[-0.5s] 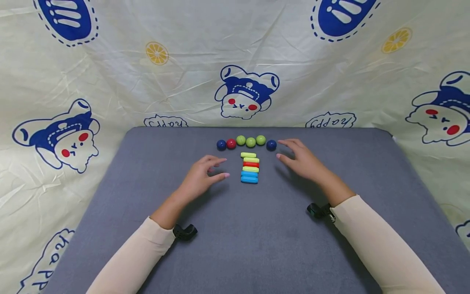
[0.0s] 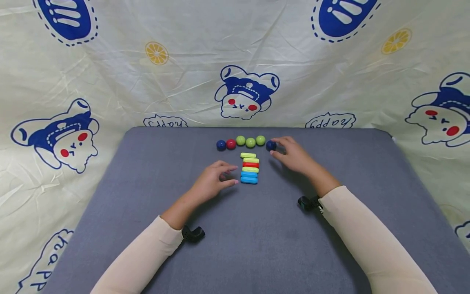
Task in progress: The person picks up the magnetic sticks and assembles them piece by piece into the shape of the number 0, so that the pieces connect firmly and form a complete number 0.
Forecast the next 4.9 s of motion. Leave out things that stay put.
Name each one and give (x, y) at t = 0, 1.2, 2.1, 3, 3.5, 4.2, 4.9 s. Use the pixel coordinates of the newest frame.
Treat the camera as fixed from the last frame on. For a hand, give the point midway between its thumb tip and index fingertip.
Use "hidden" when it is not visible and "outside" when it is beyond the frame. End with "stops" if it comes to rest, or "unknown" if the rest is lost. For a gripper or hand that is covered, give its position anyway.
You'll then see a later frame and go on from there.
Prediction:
dark blue magnetic ball: (271, 145) (271, 152) (271, 167) (266, 184) stops
left hand: (246, 174) (253, 180) (253, 182) (253, 183) (254, 183) (254, 183) (243, 165)
right hand: (279, 146) (278, 151) (277, 166) (273, 182) stops

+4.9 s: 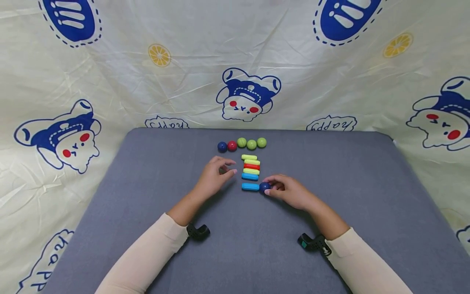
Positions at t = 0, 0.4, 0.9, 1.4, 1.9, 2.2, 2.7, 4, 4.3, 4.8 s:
dark blue magnetic ball: (222, 147) (222, 147) (222, 147) (222, 146) (222, 148) (222, 151) (224, 161) (234, 185) stops
left hand: (244, 167) (236, 158) (230, 150) (230, 146) (232, 147) (232, 151) (234, 161) (244, 183) stops

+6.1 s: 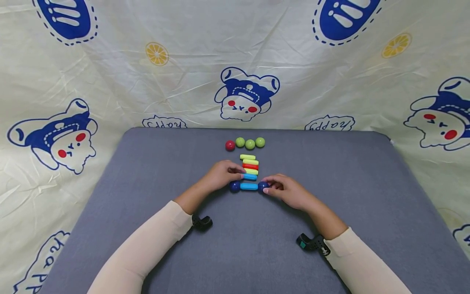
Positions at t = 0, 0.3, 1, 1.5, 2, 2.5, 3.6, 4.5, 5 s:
light blue magnetic stick: (249, 176) (249, 177) (249, 178) (245, 177) (229, 175) (220, 180) (226, 198) (232, 200) (234, 200)
left hand: (253, 174) (253, 175) (253, 176) (249, 175) (236, 174) (228, 181) (234, 199) (241, 189) (245, 188)

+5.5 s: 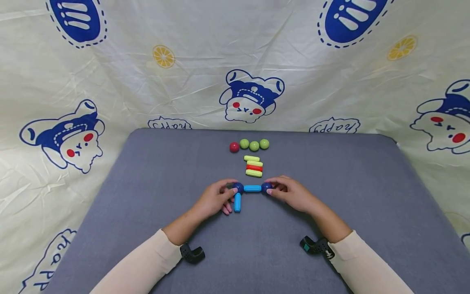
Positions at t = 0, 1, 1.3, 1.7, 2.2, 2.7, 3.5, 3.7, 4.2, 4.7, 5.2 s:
light blue magnetic stick: (237, 203) (237, 203) (237, 203) (237, 203) (237, 203) (237, 203) (237, 201) (237, 200) (238, 195) stops
green magnetic ball: (264, 144) (264, 144) (264, 144) (264, 144) (264, 144) (264, 146) (267, 153) (267, 157) (260, 177) (249, 200) (243, 208)
right hand: (274, 186) (280, 174) (278, 164) (276, 149) (274, 142) (272, 144) (275, 152) (275, 157) (268, 176) (257, 200) (251, 206)

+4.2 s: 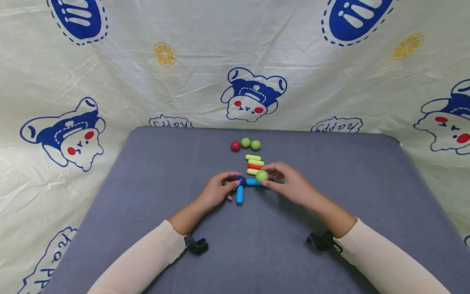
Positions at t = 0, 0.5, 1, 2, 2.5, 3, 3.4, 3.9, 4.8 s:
green magnetic ball: (261, 176) (250, 200) (244, 207) stops
left hand: (249, 178) (250, 176) (251, 176) (250, 177) (251, 177) (251, 177) (251, 177) (251, 177) (255, 169)
right hand: (269, 176) (258, 200) (252, 206) (252, 206) (252, 206) (253, 205) (262, 190) (275, 177) (277, 179)

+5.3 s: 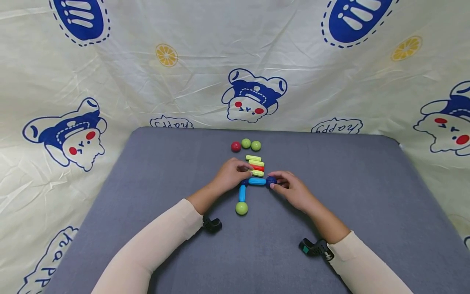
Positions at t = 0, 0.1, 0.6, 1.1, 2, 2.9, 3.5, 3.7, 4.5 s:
yellow-green magnetic stick: (256, 173) (256, 173) (256, 173) (256, 173) (235, 164) (229, 186) (238, 216) stops
left hand: (260, 172) (261, 172) (261, 173) (260, 172) (242, 166) (238, 188) (246, 218) (249, 220) (251, 218)

